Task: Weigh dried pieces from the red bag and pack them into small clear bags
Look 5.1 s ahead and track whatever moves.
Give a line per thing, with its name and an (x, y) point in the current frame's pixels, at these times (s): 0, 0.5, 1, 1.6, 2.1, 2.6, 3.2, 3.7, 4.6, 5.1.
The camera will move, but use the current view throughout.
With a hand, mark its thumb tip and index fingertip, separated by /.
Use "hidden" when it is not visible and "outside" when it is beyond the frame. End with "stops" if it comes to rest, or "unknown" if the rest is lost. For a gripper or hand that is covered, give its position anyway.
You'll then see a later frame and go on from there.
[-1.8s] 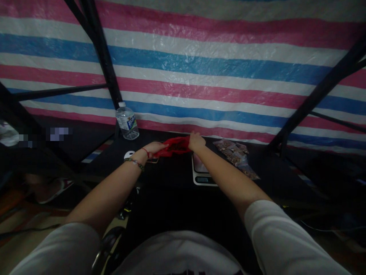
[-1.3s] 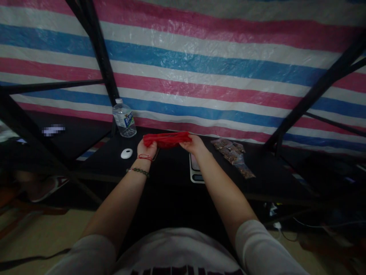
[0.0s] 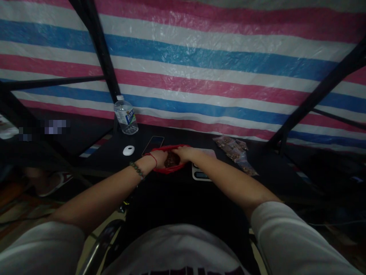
small clear cup: hidden hidden (204, 154) (178, 151) (173, 157) (172, 151) (174, 152) (177, 152) (182, 153) (181, 151)
left hand: (166, 169)/(167, 159) (172, 164)/(170, 159) (167, 153)/(169, 153) (172, 163)/(170, 160) (172, 163)/(170, 159) (171, 156)/(169, 149) (171, 153)/(174, 147) (166, 155)/(170, 153) (177, 162)/(175, 162) (177, 151)/(182, 148)
right hand: (178, 166)/(172, 153) (181, 151)/(176, 144) (203, 151)/(202, 146) (179, 155)/(175, 149) (174, 154)/(170, 154) (175, 157)/(168, 152) (172, 159)/(168, 152) (178, 158)/(174, 152) (184, 158)/(180, 152) (178, 158)/(177, 150)

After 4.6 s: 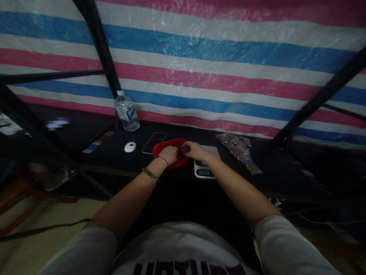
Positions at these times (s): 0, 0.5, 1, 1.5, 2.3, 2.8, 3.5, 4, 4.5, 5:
small clear cup: (184, 150) (183, 148) (182, 148) (201, 149) (209, 153) stops
small clear zip bag: hidden hidden hidden hidden hidden hidden (255, 147) (241, 164) (238, 158) (189, 155)
small clear zip bag: (245, 157) (245, 157) (245, 157) (245, 157) hidden hidden (255, 150) (238, 167) stops
left hand: (179, 159)/(177, 159) (179, 147)/(184, 145) (179, 145)/(183, 143) (175, 148)/(178, 147) (175, 158)/(178, 157) (178, 160)/(180, 161) (177, 160)/(180, 159) (177, 160)/(180, 160) (177, 160)/(181, 160) (188, 162)/(188, 164)
right hand: (186, 155)/(182, 149) (180, 155)/(179, 147) (181, 155)/(179, 147) (199, 152)/(200, 146) (242, 151)/(245, 149) unknown

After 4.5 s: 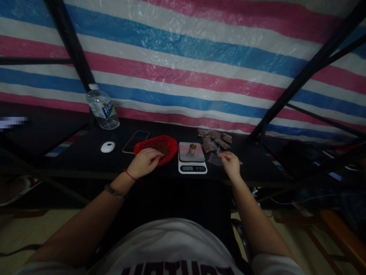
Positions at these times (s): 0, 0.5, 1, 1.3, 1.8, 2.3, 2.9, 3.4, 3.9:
small clear zip bag: (219, 153) (170, 152) (171, 151) (169, 162) (169, 167) (165, 169) (167, 163) (171, 166) (165, 171)
left hand: (160, 158)/(164, 158) (169, 159)/(169, 161) (166, 157)/(166, 160) (170, 163)/(171, 167) (163, 168)/(161, 174) (157, 159)/(161, 166) (156, 164)/(160, 162) (171, 177)/(174, 151) (172, 180)/(173, 163)
right hand: (220, 154)/(219, 155) (174, 159)/(170, 157) (167, 161)/(165, 155) (168, 168)/(165, 163) (173, 170)/(174, 174) (168, 172)/(163, 172) (176, 166)/(169, 166) (174, 170)/(170, 168) (171, 173)/(168, 172)

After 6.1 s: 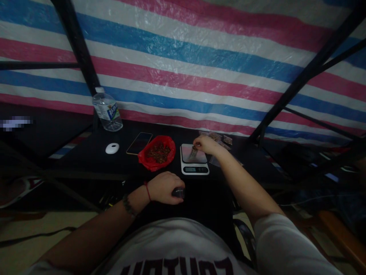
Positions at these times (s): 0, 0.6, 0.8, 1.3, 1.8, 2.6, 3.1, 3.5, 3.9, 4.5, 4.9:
small clear zip bag: (178, 192) (178, 189) (178, 191) (178, 191) (177, 190) (177, 189) (177, 190) (176, 188) (175, 176) (174, 172) (171, 165)
left hand: (182, 202)/(183, 192) (181, 198)/(183, 188) (181, 200)/(182, 190) (180, 200)/(181, 190) (181, 199)/(182, 190) (180, 198)/(180, 189) (180, 197)/(181, 190) (180, 196)/(181, 189) (180, 185)/(181, 174) (180, 180)/(179, 167) (178, 171)/(174, 156)
right hand: (197, 147)/(194, 146) (198, 139)/(191, 138) (182, 141)/(177, 141) (159, 157)/(155, 156) (159, 153)/(156, 153) (197, 143)/(193, 143) (156, 152)/(153, 152) (158, 151)/(153, 151) (207, 143)/(203, 136) (194, 154)/(194, 149) (187, 158)/(187, 149)

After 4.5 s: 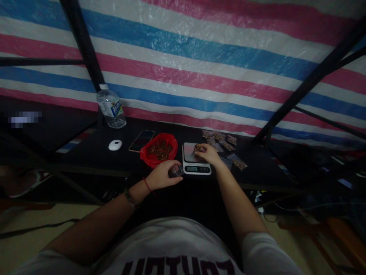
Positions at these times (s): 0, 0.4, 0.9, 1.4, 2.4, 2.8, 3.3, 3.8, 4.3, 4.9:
small clear cup: (197, 150) (189, 151) (182, 160) (184, 165) (181, 164) (181, 163) (180, 163) (183, 161) (197, 155) (173, 146)
small clear zip bag: (176, 170) (172, 164) (171, 162) (173, 167) (172, 167) (173, 167) (172, 167) (169, 163) (160, 162) (153, 143)
left hand: (181, 179)/(181, 166) (179, 170)/(176, 155) (178, 170)/(175, 153) (179, 173)/(179, 157) (181, 173)/(179, 158) (182, 173)/(179, 158) (182, 173)/(179, 159) (178, 167)/(176, 155) (159, 146)/(165, 144) (155, 144)/(157, 141)
right hand: (196, 153)/(196, 148) (189, 157)/(189, 148) (181, 166)/(180, 157) (184, 171)/(179, 162) (183, 167)/(179, 159) (184, 164)/(180, 155) (186, 166)/(180, 153) (187, 168)/(182, 152) (194, 159)/(195, 150) (172, 152)/(170, 144)

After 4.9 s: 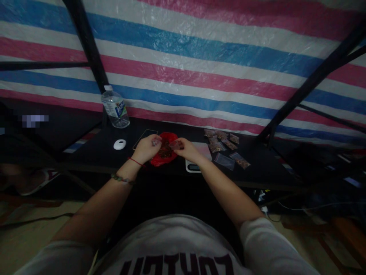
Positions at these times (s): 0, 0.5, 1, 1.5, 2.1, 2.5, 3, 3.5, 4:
red plastic bag of dried pieces: (164, 150) (164, 150) (164, 150) (164, 150) (164, 150) (164, 150) (149, 147) stops
small clear cup: (176, 145) (171, 149) (166, 151) (168, 147) (201, 148) (197, 149) stops
small clear zip bag: (156, 142) (159, 149) (158, 149) (159, 143) (151, 149) (156, 164) (158, 171) stops
left hand: (159, 143)/(160, 140) (162, 152)/(159, 155) (160, 154)/(159, 155) (164, 148)/(164, 146) (155, 154)/(155, 151) (157, 163)/(160, 161) (157, 169)/(161, 162) stops
right hand: (175, 151)/(173, 143) (174, 152)/(171, 149) (165, 155)/(164, 154) (165, 153)/(164, 149) (200, 149)/(200, 141) (170, 148)/(161, 147) (154, 155)/(150, 154) (157, 153)/(153, 155) (194, 137)/(190, 136)

